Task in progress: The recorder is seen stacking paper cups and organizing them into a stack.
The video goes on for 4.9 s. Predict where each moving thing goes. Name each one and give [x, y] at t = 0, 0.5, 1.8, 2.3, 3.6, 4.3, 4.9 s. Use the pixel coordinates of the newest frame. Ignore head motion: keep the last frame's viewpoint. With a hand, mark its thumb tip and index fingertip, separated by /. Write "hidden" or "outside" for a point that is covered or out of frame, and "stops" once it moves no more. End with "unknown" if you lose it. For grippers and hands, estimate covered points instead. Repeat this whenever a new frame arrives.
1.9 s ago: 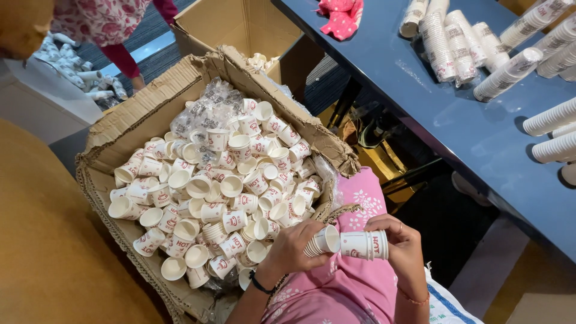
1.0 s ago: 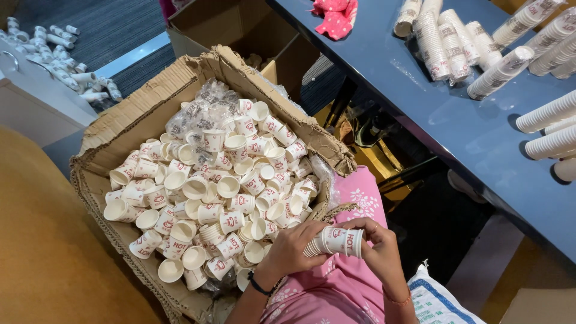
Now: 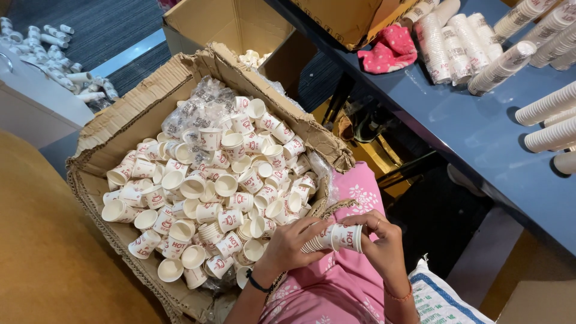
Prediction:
tall stack of paper cups: [316, 242] [316, 240] [316, 237] [264, 203] [278, 207] [270, 201] [264, 201]
left hand: [327, 255]/[331, 220] [322, 256]/[321, 220] [326, 251]/[325, 216] [278, 206]/[253, 182] [289, 212]/[270, 182] [282, 206]/[263, 177] [277, 205]/[255, 178]
right hand: [353, 232]/[346, 222] [344, 235]/[335, 225] [324, 219]/[316, 205] [294, 197]/[295, 177] [299, 193]/[292, 189] [298, 177]/[297, 165] [262, 181]/[272, 169]

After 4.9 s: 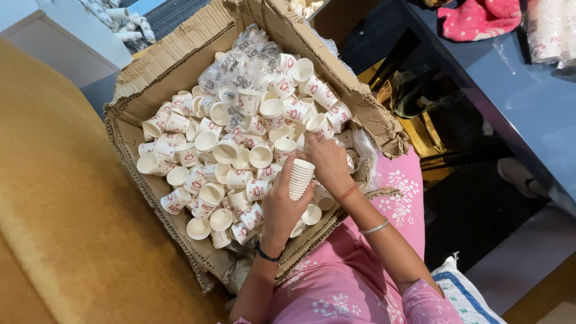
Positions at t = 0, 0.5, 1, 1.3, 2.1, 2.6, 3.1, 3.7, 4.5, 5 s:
tall stack of paper cups: [300, 178] [308, 183] [307, 185] [302, 180] [368, 222] [395, 200] [398, 208] [383, 197] [380, 209] [392, 205]
clear plastic sleeve: hidden hidden hidden hidden [239, 108] [232, 102] [292, 149] [325, 177] [344, 182] [350, 170]
left hand: [313, 184]/[293, 152] [320, 191]/[299, 153] [321, 196]/[300, 158] [314, 190]/[296, 155] [368, 249]/[361, 187] [226, 113]/[222, 108] [248, 130]/[256, 125] [313, 162]/[321, 152] [316, 177]/[308, 161] [335, 184]/[320, 167]
right hand: [298, 154]/[310, 142] [326, 157]/[325, 137] [315, 153]/[309, 162] [307, 156]/[305, 148] [383, 207]/[353, 190] [416, 205]/[392, 178] [413, 205]/[393, 182] [402, 202]/[387, 179] [400, 216]/[381, 192] [407, 214]/[393, 189]

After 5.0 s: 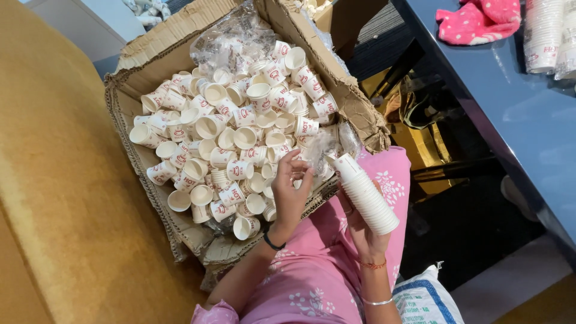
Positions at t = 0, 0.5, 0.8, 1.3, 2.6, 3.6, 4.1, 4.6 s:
tall stack of paper cups: [366, 194] [370, 207] [367, 203] [366, 207] [343, 204] [333, 177] [349, 190] [342, 198]
clear plastic sleeve: [324, 153] [339, 150] [340, 146] [349, 149] [325, 157] [347, 188] [379, 191] [354, 200]
left hand: [313, 170]/[301, 152] [341, 169]/[344, 158] [342, 171]/[336, 170] [339, 182]/[335, 178] [319, 180]/[315, 175] [361, 241]/[368, 233] [346, 209]/[359, 181] [342, 205]/[351, 195]
right hand: [379, 203]/[369, 180] [386, 211]/[376, 196] [379, 209]/[373, 191] [368, 199]/[359, 179] [345, 217]/[344, 187] [351, 197]/[360, 188] [402, 212]/[409, 206] [348, 231]/[364, 192]

